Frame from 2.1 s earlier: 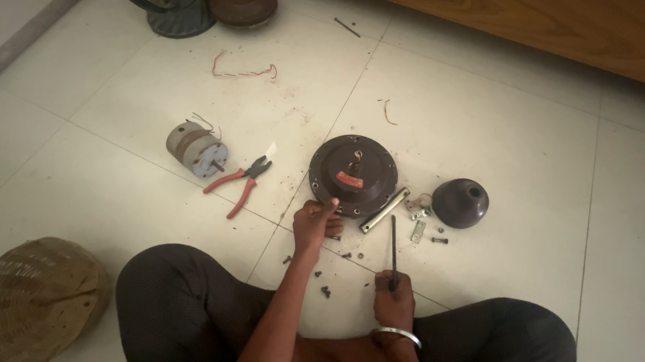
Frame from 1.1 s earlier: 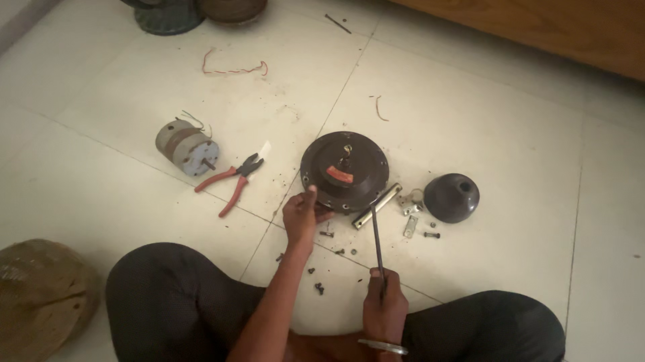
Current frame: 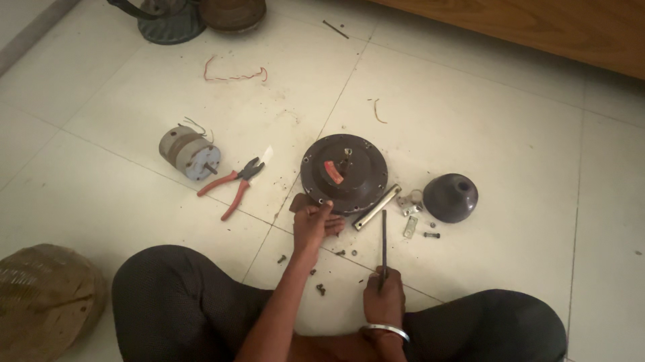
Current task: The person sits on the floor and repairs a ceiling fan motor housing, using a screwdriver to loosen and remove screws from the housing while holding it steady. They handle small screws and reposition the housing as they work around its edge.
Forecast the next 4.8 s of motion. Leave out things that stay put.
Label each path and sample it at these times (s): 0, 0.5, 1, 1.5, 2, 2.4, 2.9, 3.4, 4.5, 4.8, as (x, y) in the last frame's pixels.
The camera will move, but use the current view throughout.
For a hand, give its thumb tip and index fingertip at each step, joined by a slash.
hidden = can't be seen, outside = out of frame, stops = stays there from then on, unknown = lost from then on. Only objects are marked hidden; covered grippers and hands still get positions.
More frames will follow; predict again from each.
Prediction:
dark round ceiling fan motor housing: (344, 174) (344, 176) (346, 178) (348, 179) (349, 180) (348, 180) (348, 184) (335, 187) (323, 176) (323, 176)
black loop-handled screwdriver: (384, 259) (379, 261) (378, 241) stops
left hand: (328, 202)/(330, 213) (331, 210)/(329, 217) (325, 214)/(319, 214) (306, 158)/(303, 179) (306, 167)/(305, 186) (303, 168)/(299, 189) (306, 170)/(300, 190) (304, 161)/(291, 179) (246, 185)/(239, 176) (79, 307)/(59, 296)
right hand: (375, 272)/(383, 268) (383, 227)/(385, 226) (370, 211)/(369, 220) (371, 215)/(370, 226) (373, 218)/(375, 229) (373, 219)/(374, 229) (392, 182)/(390, 184) (370, 161)/(374, 177) (378, 169)/(382, 175) (359, 251)/(362, 246)

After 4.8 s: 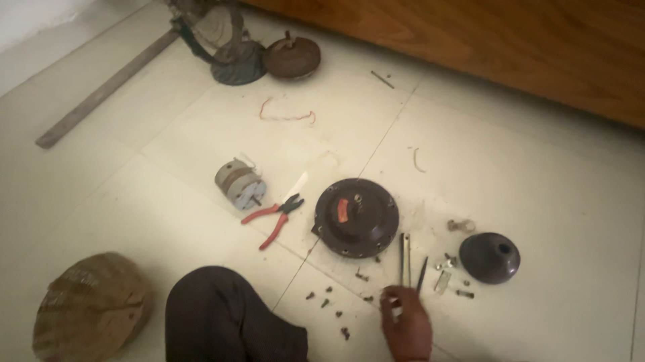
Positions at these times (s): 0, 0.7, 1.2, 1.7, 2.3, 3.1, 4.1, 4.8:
small dark screw: (326, 303) (329, 301) (361, 276) (348, 244) (352, 247) (368, 248) hidden hidden
left hand: (123, 311)/(109, 298) (130, 346)/(121, 339) (261, 252)/(256, 235) (348, 237)/(346, 250) (354, 241)/(353, 253) (358, 247)/(356, 259) (359, 243)/(353, 256) (351, 240)/(346, 255)
right hand: (386, 294)/(389, 290) (334, 303)/(335, 296) (367, 283)/(375, 280) (362, 249)/(362, 241) (370, 251)/(365, 246) (382, 247)/(382, 245) (398, 308)/(390, 311) (387, 310)/(377, 312)

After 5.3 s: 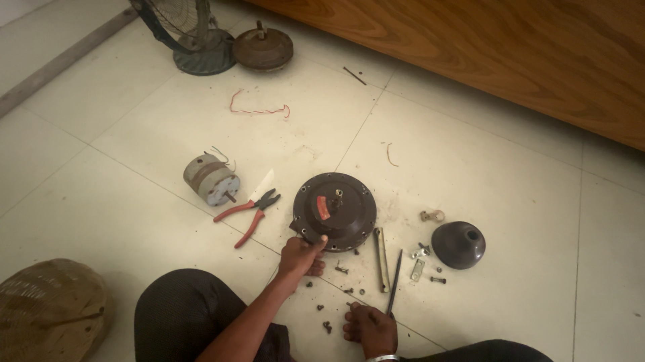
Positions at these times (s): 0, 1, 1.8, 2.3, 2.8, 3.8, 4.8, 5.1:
dark round ceiling fan motor housing: (335, 211) (338, 212) (340, 212) (341, 211) (340, 211) (342, 210) (343, 219) (343, 221)
small dark screw: (350, 305) (360, 243) (360, 242) (364, 236) (360, 240) hidden hidden hidden
left hand: (325, 238)/(320, 253) (329, 241)/(324, 249) (334, 241)/(329, 253) (334, 241)/(330, 247) (333, 240)/(327, 248) (304, 221)/(312, 229) (308, 247)/(310, 245) (312, 251)/(316, 247)
right hand: (354, 299)/(349, 305) (360, 242)/(362, 242) (361, 245)/(364, 244) (368, 236)/(370, 238) (359, 245)/(362, 243) (353, 240)/(379, 208) (322, 241)/(363, 190) (317, 234)/(367, 200)

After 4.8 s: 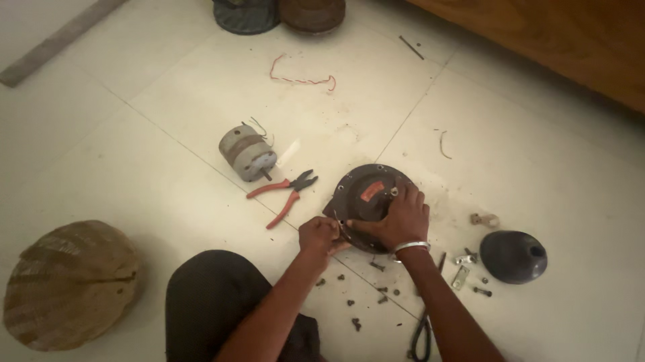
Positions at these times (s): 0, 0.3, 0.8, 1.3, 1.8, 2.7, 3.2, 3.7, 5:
dark round ceiling fan motor housing: (375, 205) (376, 207) (377, 210) (390, 216) (391, 220) (392, 218) (387, 221) (368, 208) (359, 206)
left hand: (334, 228)/(337, 227) (338, 233)/(343, 230) (333, 228)/(337, 231) (359, 258)/(363, 256) (347, 238)/(356, 242) (354, 223)/(353, 231) (344, 217)/(343, 219) (323, 204)/(318, 206) (327, 224)/(319, 211)
right hand: (352, 226)/(402, 177) (347, 218)/(405, 188) (344, 214)/(407, 199) (351, 203)/(425, 216) (365, 233)/(424, 201) (357, 215)/(418, 214) (390, 236)/(424, 217) (374, 241)/(406, 214) (382, 231)/(364, 246)

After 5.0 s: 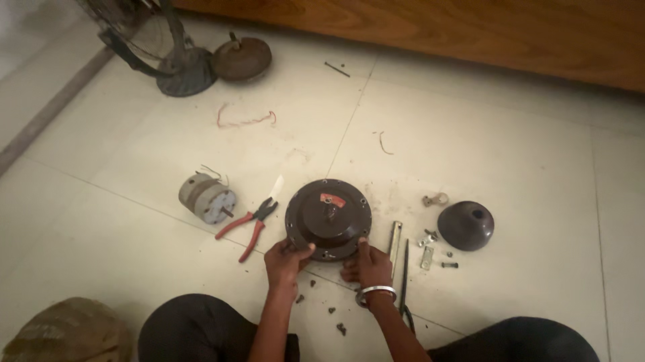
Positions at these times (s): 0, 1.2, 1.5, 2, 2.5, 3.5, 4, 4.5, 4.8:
small dark screw: (299, 299) (299, 299) (299, 299) (299, 299) (308, 283) (297, 240) (295, 239) (307, 239) (322, 255)
left hand: (311, 246)/(301, 236) (326, 236)/(321, 251) (329, 230)/(324, 250) (306, 262)/(298, 251) (320, 267)/(318, 257) (313, 229)/(312, 228) (309, 228)/(311, 227) (313, 232)/(318, 225) (329, 244)/(334, 239)
right hand: (362, 238)/(351, 257) (361, 289)/(369, 267) (353, 293)/(355, 271) (347, 302)/(352, 283) (350, 283)/(352, 276) (357, 293)/(357, 285) stops

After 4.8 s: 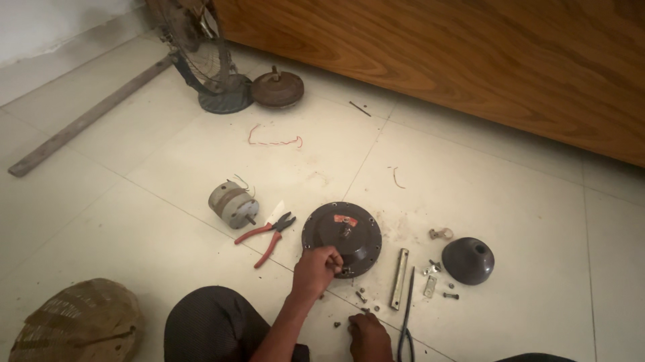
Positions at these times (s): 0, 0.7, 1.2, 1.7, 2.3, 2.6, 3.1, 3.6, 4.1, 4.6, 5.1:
small dark screw: hidden hidden hidden hidden (359, 301) (363, 303) (373, 305) (388, 267) (383, 268) stops
left hand: (332, 268)/(338, 264) (346, 268)/(345, 267) (342, 267)/(343, 269) (339, 272)/(337, 268) (318, 251)/(303, 249) (326, 261)/(313, 265) (308, 249)/(296, 251) (338, 266)/(331, 270) (343, 268)/(340, 272) stops
right hand: (349, 325)/(349, 315) (359, 316)/(357, 303) (361, 314)/(359, 303) (360, 316)/(358, 305) (362, 317)/(362, 307) (362, 315)/(362, 307) (374, 312)/(374, 297) (391, 271)/(391, 264) (384, 273)/(386, 269) stops

